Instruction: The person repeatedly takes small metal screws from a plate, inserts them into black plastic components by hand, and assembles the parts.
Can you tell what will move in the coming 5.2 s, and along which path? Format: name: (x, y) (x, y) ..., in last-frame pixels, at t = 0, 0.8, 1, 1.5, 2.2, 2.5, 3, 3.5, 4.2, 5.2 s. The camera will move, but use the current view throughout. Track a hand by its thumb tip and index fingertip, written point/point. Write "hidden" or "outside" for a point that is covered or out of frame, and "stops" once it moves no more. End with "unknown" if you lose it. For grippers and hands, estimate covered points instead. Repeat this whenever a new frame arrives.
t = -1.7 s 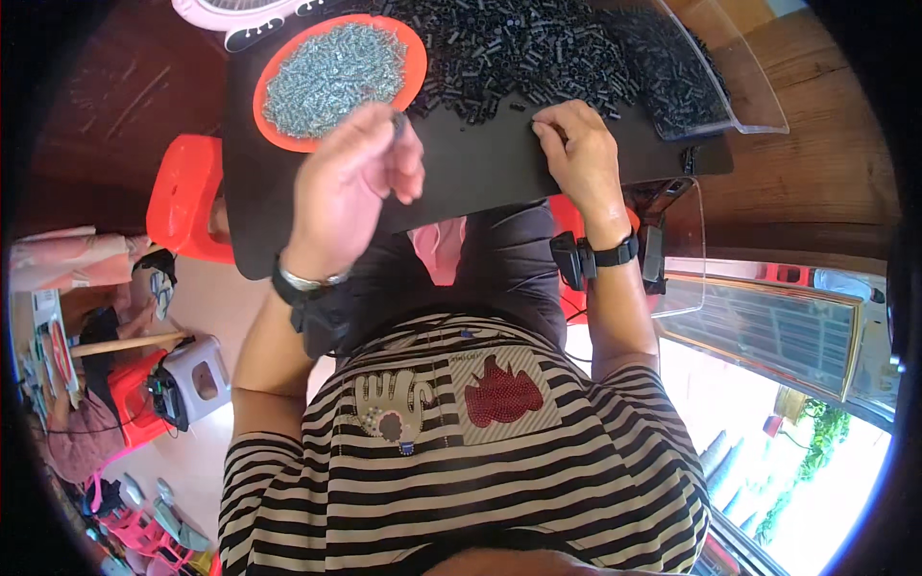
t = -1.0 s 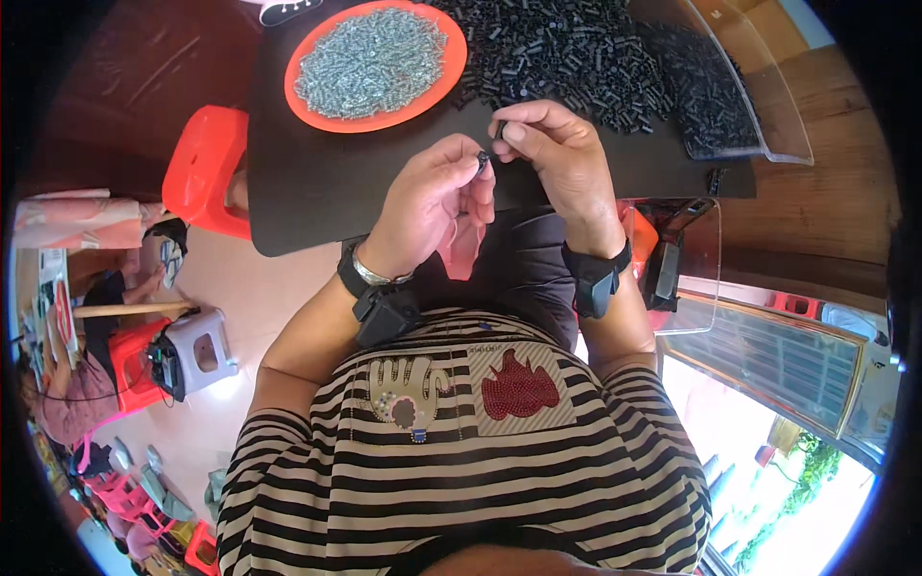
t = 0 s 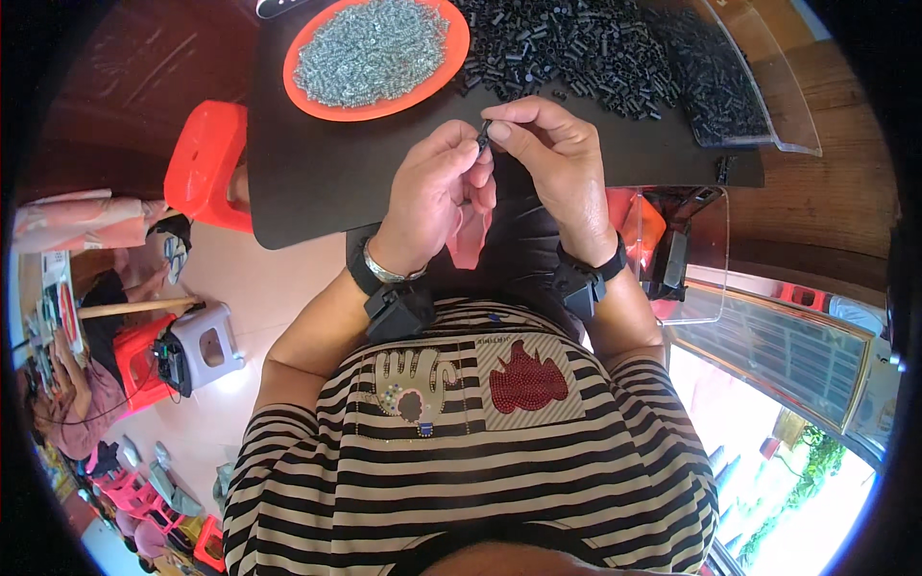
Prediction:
black plastic component: hidden hidden hidden hidden hidden hidden hidden (551, 106) (405, 131) (420, 136)
left hand: (472, 141)/(483, 159) (471, 139)/(482, 147) (471, 144)/(477, 153) (460, 135)/(483, 145) (471, 139)/(491, 149) (473, 141)/(492, 152) (473, 141)/(492, 152) (480, 138)/(498, 153) (389, 133)/(411, 145) (404, 141)/(423, 154)
right hand: (499, 127)/(489, 115) (480, 160)/(485, 119) (485, 161)/(487, 125) (505, 147)/(513, 116) (610, 83)/(609, 74) (589, 100)/(588, 84) (584, 95)/(584, 84) (559, 113)/(546, 108) (434, 88)/(433, 74) (441, 96)/(431, 96)

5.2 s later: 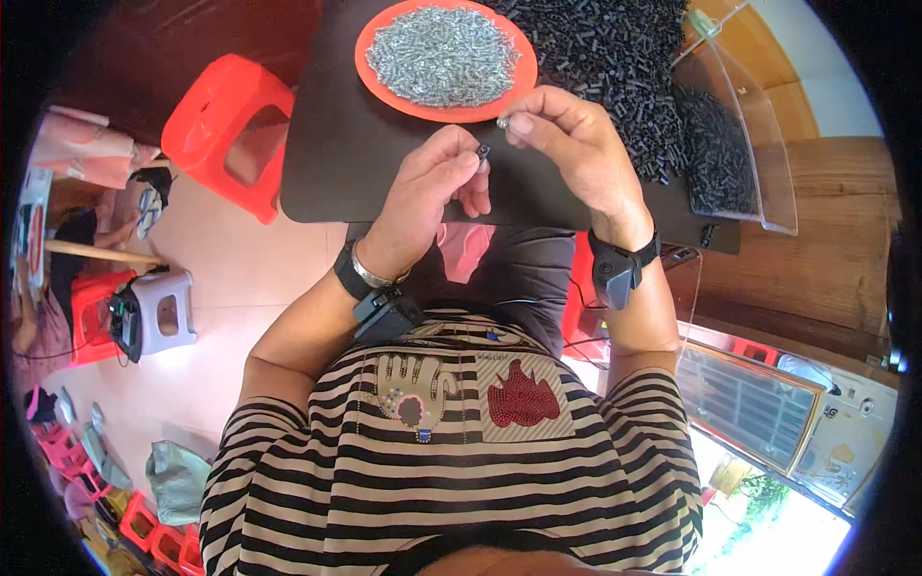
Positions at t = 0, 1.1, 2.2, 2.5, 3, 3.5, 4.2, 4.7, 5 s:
black plastic component: (483, 151) (487, 156) (467, 23) (469, 25) (480, 42) (478, 43) (472, 37) (457, 27) (476, 34)
small metal screw: (503, 124) (476, 69) (472, 17) (473, 20) (473, 39) (477, 38) (478, 28) hidden hidden
left hand: (470, 151)/(477, 167) (476, 156)/(483, 168) (458, 19)/(468, 31) (460, 20)/(468, 34) (473, 39)/(478, 51) (470, 37)/(474, 52) (465, 33)/(473, 40) (447, 21)/(464, 22) (461, 23)/(482, 32)
right hand: (514, 121)/(501, 118) (479, 59)/(482, 61) (475, 22)/(470, 28) (478, 22)/(472, 33) (475, 28)/(471, 48) (477, 31)/(472, 61) (490, 26)/(484, 27) (466, 43)/(473, 16) (495, 49)/(499, 24)

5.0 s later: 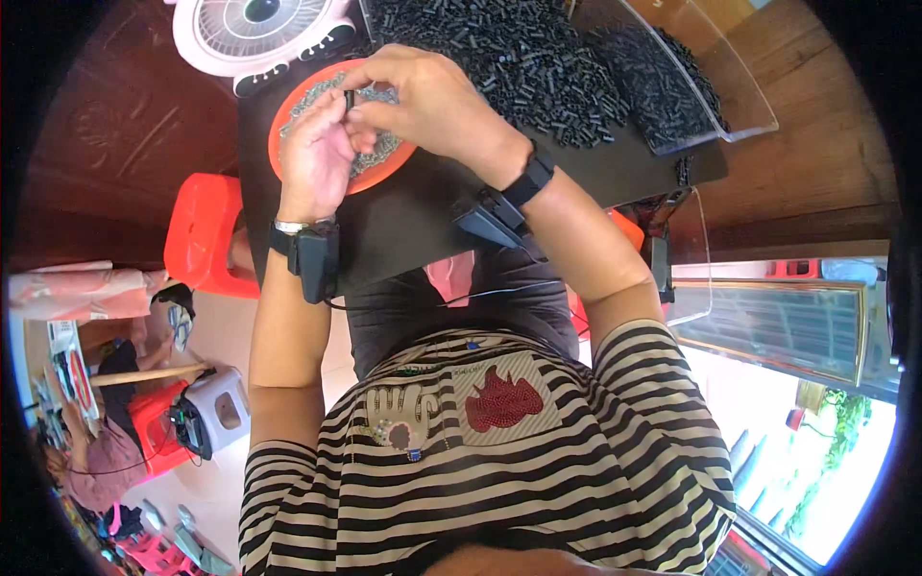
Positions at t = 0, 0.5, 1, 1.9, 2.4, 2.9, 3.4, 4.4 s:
black plastic component: (349, 101) (371, 104) (415, 125) (442, 141) (444, 145) (442, 146) (442, 144) (434, 139)
left hand: (333, 97)/(357, 93) (357, 103)/(374, 112) (402, 118)/(419, 133) (433, 138)/(444, 154) (434, 143)/(443, 157) (433, 141)/(442, 159) (435, 140)/(441, 160) (425, 136)/(435, 155)
right hand: (369, 106)/(362, 82) (552, 131)/(550, 122) (516, 139)/(519, 131) (463, 125)/(450, 117) (461, 133)/(449, 123) (462, 134)/(449, 125) (464, 134)/(454, 127) (454, 134)/(445, 123)

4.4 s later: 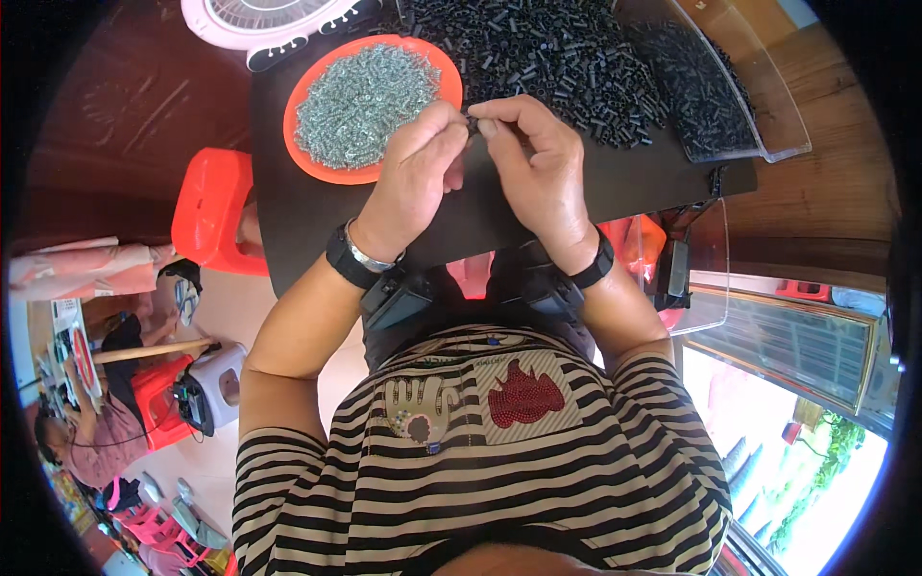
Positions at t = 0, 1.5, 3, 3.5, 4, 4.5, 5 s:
black plastic component: (470, 127) (763, 58) hidden hidden hidden hidden hidden
black plastic component: (475, 122) (765, 53) hidden hidden hidden hidden hidden
black plastic component: hidden hidden hidden hidden (527, 127) (448, 102) (349, 69)
right hand: (492, 124)/(483, 111) (743, 49)/(769, 43) (607, 141)/(613, 130) (609, 132)/(606, 119) (544, 120)/(533, 104) (467, 94)/(449, 85) (423, 119)/(423, 102)

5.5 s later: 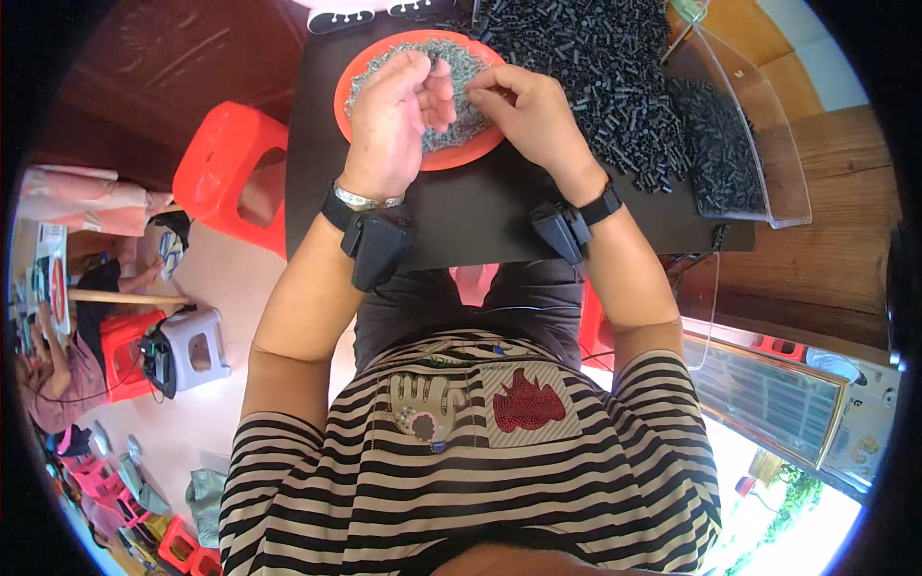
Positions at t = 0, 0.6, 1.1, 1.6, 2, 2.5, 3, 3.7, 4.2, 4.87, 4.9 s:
black plastic component: (432, 59) (454, 72) (472, 84) (465, 83) (481, 88) (482, 90) (483, 91) (554, 209) (551, 209) (554, 216) (555, 216)
small metal screw: (467, 92) (488, 75) (478, 79) (493, 70) (484, 81) (481, 81) hidden hidden hidden hidden hidden
black plastic component: (584, 190) (584, 190) (584, 190) (584, 190) (584, 190) (584, 190) (584, 190) (584, 190) (583, 188) (569, 212) (569, 212)
left hand: (416, 59)/(440, 70) (494, 103)/(487, 101) (464, 80)/(475, 99) (453, 71)/(466, 89) (470, 84)/(478, 106) unknown
right hand: (476, 98)/(477, 94) (493, 76)/(489, 93) (485, 87)/(480, 87) (503, 76)/(495, 68) (493, 87)/(490, 74) (494, 89)/(489, 76) (495, 108)/(497, 81) (642, 219)/(642, 210) (587, 190)/(588, 179) (574, 196)/(561, 198) (573, 197)/(561, 198)

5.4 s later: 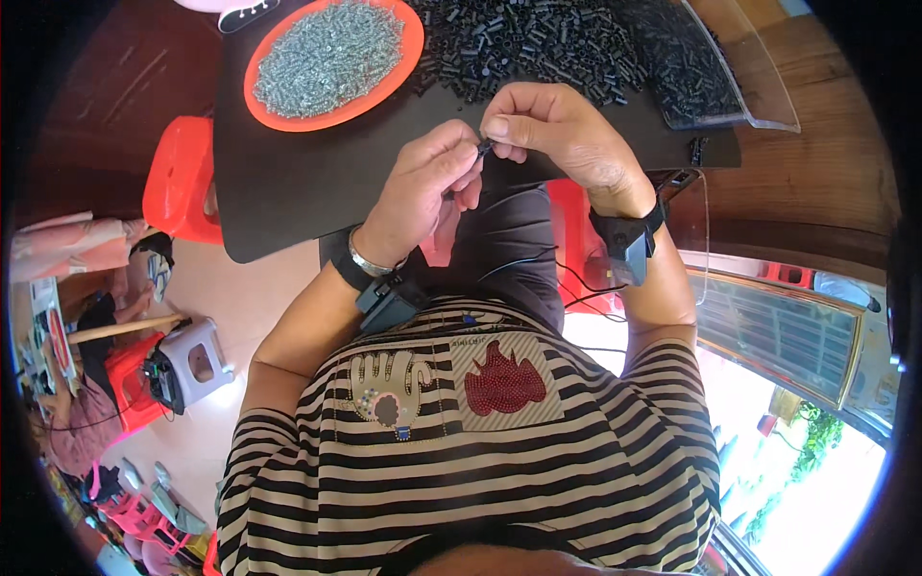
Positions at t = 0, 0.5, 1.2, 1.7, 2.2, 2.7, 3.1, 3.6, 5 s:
black plastic component: (481, 150) (472, 145) (463, 134) (455, 138) (462, 140) hidden hidden hidden hidden
black plastic component: (488, 143) (473, 138) (461, 117) (457, 123) (465, 125) hidden hidden hidden hidden
left hand: (472, 141)/(475, 166) (465, 137)/(471, 162) (454, 125)/(463, 141) (445, 129)/(454, 142) (451, 130)/(460, 148) (447, 123)/(468, 132) (456, 127)/(472, 138) unknown
right hand: (488, 127)/(488, 137) (477, 130)/(475, 129) (471, 149)/(475, 112) (470, 149)/(469, 116) (472, 150)/(471, 122) (647, 36)/(667, 20) (635, 51)/(635, 45) (612, 102)/(612, 95) (452, 140)/(445, 127)

